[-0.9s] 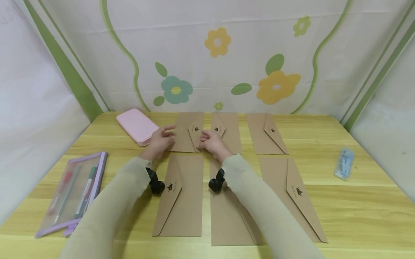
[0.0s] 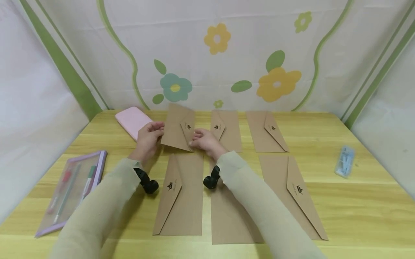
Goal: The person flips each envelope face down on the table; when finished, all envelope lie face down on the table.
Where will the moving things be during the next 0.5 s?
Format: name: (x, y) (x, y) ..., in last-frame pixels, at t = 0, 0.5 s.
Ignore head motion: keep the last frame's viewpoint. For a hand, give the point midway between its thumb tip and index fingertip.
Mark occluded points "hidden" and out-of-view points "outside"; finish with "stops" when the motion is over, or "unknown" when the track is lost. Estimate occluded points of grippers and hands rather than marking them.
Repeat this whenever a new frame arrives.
right hand: (191, 137) (182, 138)

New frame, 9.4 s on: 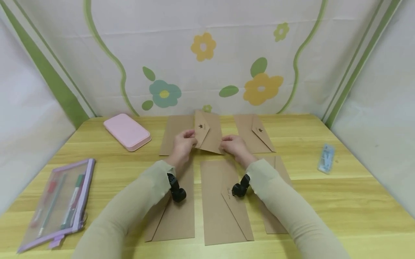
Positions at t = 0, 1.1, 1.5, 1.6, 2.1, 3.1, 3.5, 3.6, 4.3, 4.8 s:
brown paper envelope: (208, 132) (202, 126) (206, 124) (207, 124) (207, 123) (215, 122) (213, 120) (210, 120) (206, 116) (213, 114)
left hand: (195, 136) (197, 123) (204, 123) (205, 124) (206, 123) (206, 125) (208, 124) (209, 123) (205, 128) (202, 132)
right hand: (221, 143) (207, 143) (209, 143) (209, 143) (212, 137) (206, 138) (209, 138) (211, 137) (225, 132) (229, 136)

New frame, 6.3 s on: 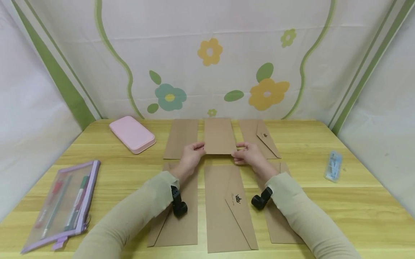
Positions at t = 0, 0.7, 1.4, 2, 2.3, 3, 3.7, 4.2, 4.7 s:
left hand: (205, 147) (204, 149) (204, 146) (218, 135) (227, 137) (243, 141) (251, 147) (250, 146) (249, 143)
right hand: (234, 150) (233, 153) (235, 150) (257, 132) (268, 133) (283, 140) (279, 144) stops

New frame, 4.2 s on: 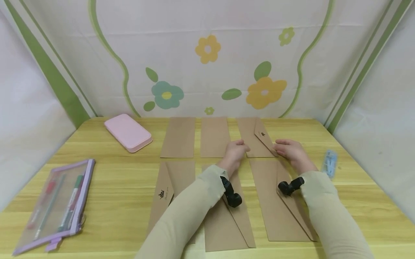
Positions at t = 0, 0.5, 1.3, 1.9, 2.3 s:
brown paper envelope: (256, 137) (254, 136) (240, 134) (235, 132) hidden
left hand: (248, 145) (247, 142) (231, 137) (229, 130) unknown
right hand: (276, 143) (273, 142) (256, 142) (249, 143) unknown

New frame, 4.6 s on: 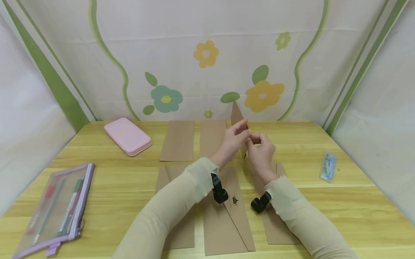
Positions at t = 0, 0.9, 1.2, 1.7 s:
brown paper envelope: (238, 119) (249, 116) (251, 118) (251, 125)
left hand: (250, 124) (238, 136) stops
right hand: (249, 138) (269, 134) (270, 136) (269, 138)

